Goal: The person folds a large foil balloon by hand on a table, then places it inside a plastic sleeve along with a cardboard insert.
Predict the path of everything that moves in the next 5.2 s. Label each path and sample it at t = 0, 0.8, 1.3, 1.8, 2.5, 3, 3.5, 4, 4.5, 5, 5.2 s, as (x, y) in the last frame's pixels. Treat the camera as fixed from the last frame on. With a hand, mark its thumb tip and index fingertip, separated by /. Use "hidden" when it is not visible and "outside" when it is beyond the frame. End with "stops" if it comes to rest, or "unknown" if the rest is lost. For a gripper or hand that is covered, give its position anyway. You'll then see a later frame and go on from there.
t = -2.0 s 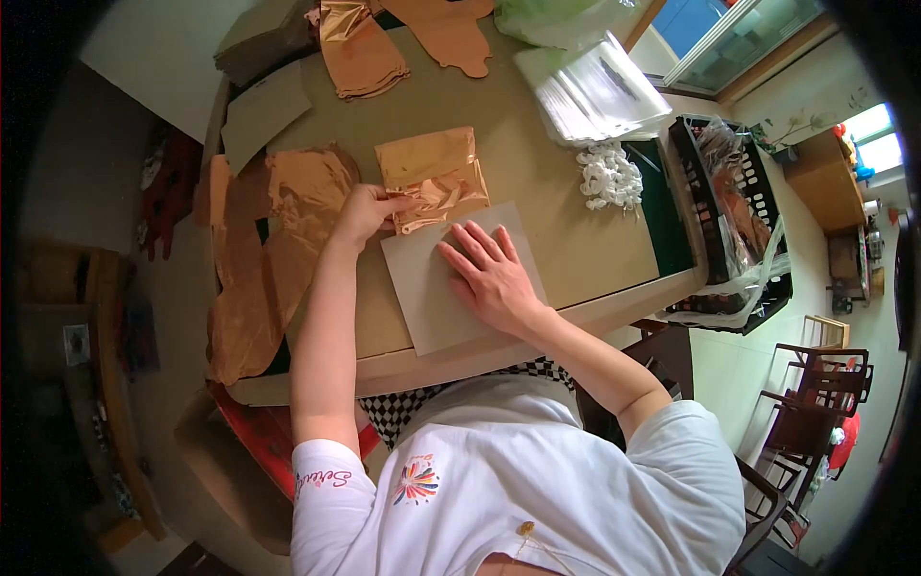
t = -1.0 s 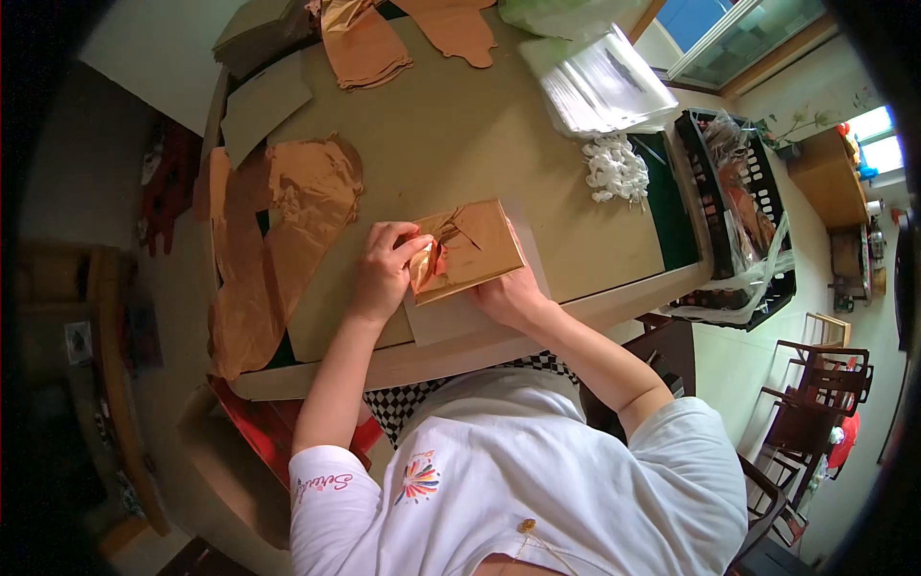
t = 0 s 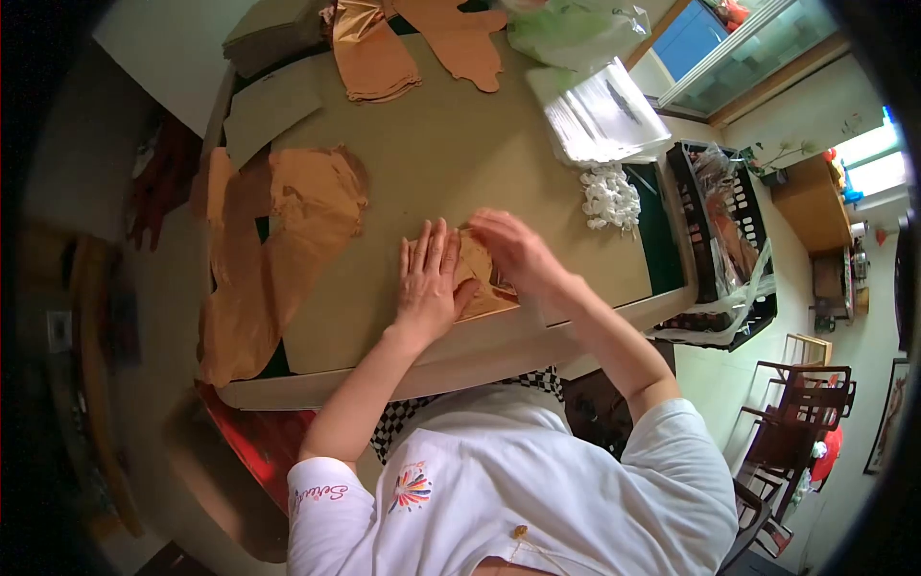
folded copper foil balloon: (463, 272) (457, 275) (443, 277) (451, 275) (457, 270) (461, 276) (457, 275) (456, 277) (464, 264) (451, 268) (450, 268)
grey cardboard insert: (472, 320) (472, 320) (472, 320) (472, 320) (472, 320) (512, 301) (604, 261) (470, 181) (464, 262) (454, 274) (454, 274)
left hand: (473, 280)/(455, 229) (467, 285)/(453, 235) (446, 288)/(399, 246) (454, 272)/(438, 229) (443, 287)/(412, 244) (442, 288)/(412, 244) (444, 287)/(410, 245) (443, 292)/(409, 246) (449, 277)/(418, 232) (384, 241)/(378, 225) (402, 230)/(396, 208)

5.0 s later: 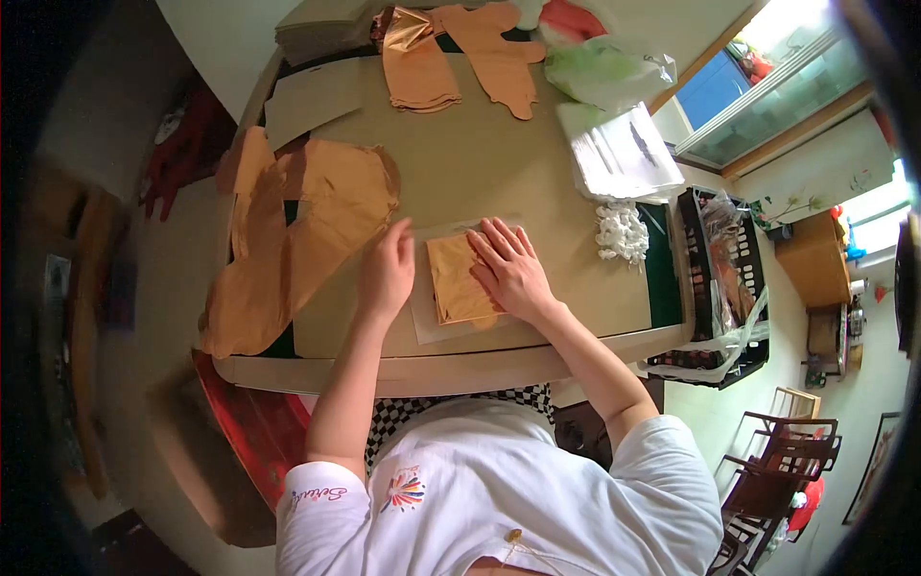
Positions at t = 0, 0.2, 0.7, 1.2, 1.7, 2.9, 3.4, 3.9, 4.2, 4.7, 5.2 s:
folded copper foil balloon: (469, 276) (469, 276) (473, 276) (473, 277) (480, 277) (481, 257) (482, 261) (481, 259) (481, 257) (479, 253) (477, 250)
left hand: (411, 241)/(406, 226) (430, 233)/(427, 212) (471, 281)/(447, 234) (439, 285)/(409, 243) (480, 287)/(470, 234) (460, 269)/(472, 252) (460, 268)/(476, 253) (461, 266)/(477, 248) (461, 267)/(476, 254) (457, 253)/(463, 261) (458, 254)/(462, 265)
right hand: (475, 269)/(475, 232) (476, 269)/(474, 232) (483, 263)/(486, 224) (493, 258)/(500, 218) (491, 258)/(499, 217) (525, 329)/(488, 318) (540, 342)/(501, 326) (508, 325)/(479, 305) (504, 298)/(489, 276) (491, 300)/(481, 279) (489, 271)/(496, 256)

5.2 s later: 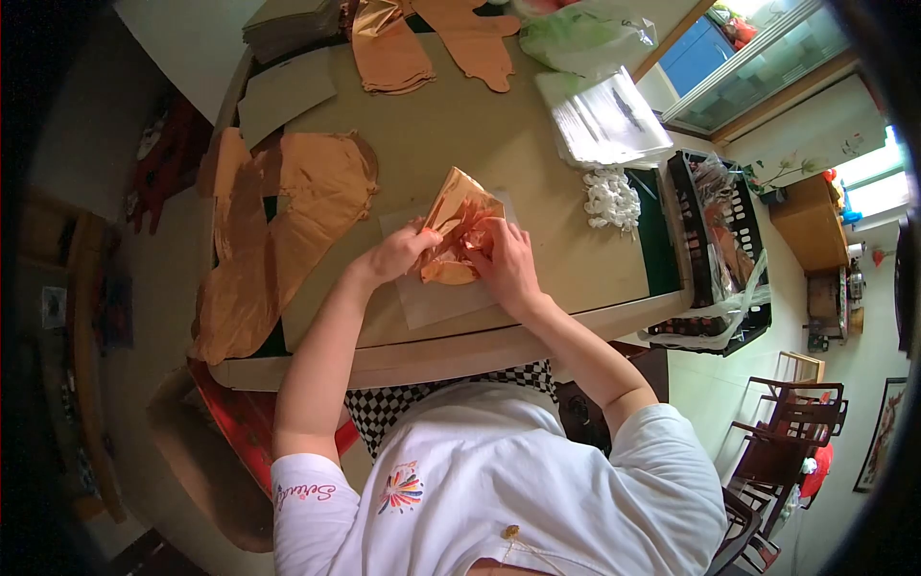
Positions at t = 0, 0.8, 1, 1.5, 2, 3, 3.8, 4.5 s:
folded copper foil balloon: (460, 228) (463, 232) (467, 236) (466, 234) (465, 231) (467, 242) (454, 256) (451, 258)
small white ribbon bundle: hidden hidden (600, 218) (455, 260) (455, 260) hidden hidden hidden
left hand: (440, 233)/(446, 244) (440, 243)/(449, 239) (440, 241)/(453, 231) (439, 243)/(448, 238) (439, 242)/(449, 237) (455, 277)/(469, 236) (401, 229)/(405, 211) (456, 262)/(431, 213)
right hand: (475, 248)/(481, 232) (499, 265)/(493, 237) (592, 229)/(591, 218) (498, 286)/(482, 276) (503, 304)/(471, 281) (495, 283)/(477, 258) (470, 243)/(463, 210) (468, 244)/(463, 207)

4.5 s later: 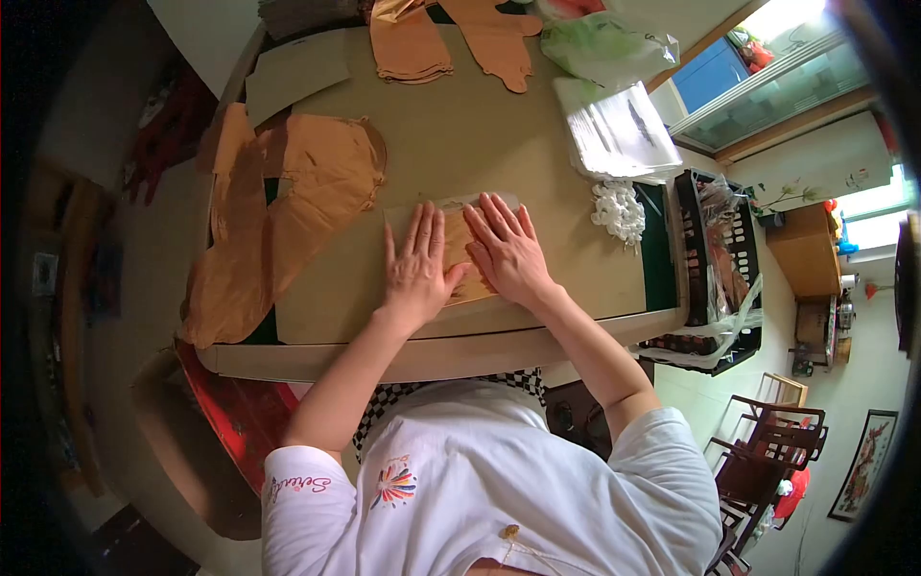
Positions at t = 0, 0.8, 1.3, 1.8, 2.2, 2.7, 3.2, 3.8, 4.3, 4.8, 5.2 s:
left hand: (460, 262)/(439, 211) (410, 278)/(417, 274) (420, 278)/(423, 270) (414, 264)/(408, 266) (412, 268)/(406, 267) (424, 273)/(422, 267) (426, 263)/(419, 252) (421, 266)/(420, 257) (418, 278)/(414, 278) (413, 296)/(417, 279) (413, 290)/(417, 265)

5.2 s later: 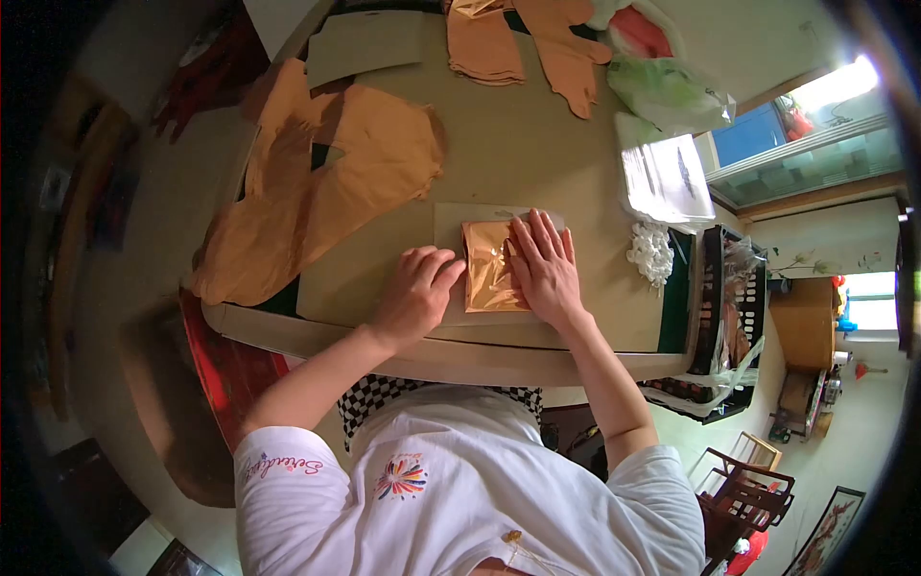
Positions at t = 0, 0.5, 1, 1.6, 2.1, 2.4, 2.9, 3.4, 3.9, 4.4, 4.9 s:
clear plastic sleeve with printed warning: hidden hidden hidden hidden hidden hidden (663, 170) (592, 140) (544, 156) (541, 176) (541, 176)
left hand: (451, 290)/(462, 266) (478, 303)/(482, 274) (512, 288)/(489, 227) (509, 294)/(479, 226) (512, 291)/(480, 227) unknown
right hand: (516, 258)/(521, 219) (516, 258)/(521, 221) (516, 258)/(523, 219) (502, 253)/(500, 222) (622, 201)/(632, 188) (659, 186)/(674, 186) (661, 177)/(663, 177) (604, 170)/(601, 162) (568, 191)/(565, 182) (579, 244)/(582, 247) (565, 235)/(565, 233)

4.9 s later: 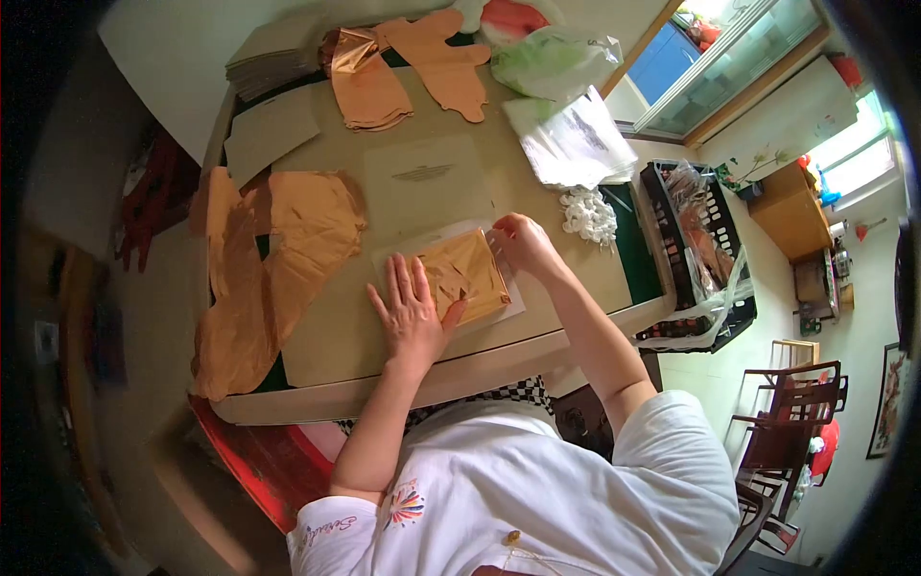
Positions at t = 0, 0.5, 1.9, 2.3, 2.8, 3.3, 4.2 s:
folded copper foil balloon: (458, 281) (457, 279) (481, 295) (483, 293) (481, 287) (477, 259) (471, 239)
grey cardboard insert: (453, 287) (451, 280) (479, 299) (481, 297) (476, 293) (465, 264) (460, 243)
left hand: (463, 304)/(412, 259) (462, 302)/(410, 259) (461, 240)/(458, 238) (468, 253)/(467, 249) (468, 263)/(468, 257) (379, 238)/(392, 231) (403, 259)/(423, 247)
right hand: (494, 234)/(496, 232) (485, 234)/(490, 231) (508, 267)/(523, 238) (508, 265)/(530, 224) (524, 302)/(539, 252) (526, 277)/(539, 238) (497, 280)/(472, 249)

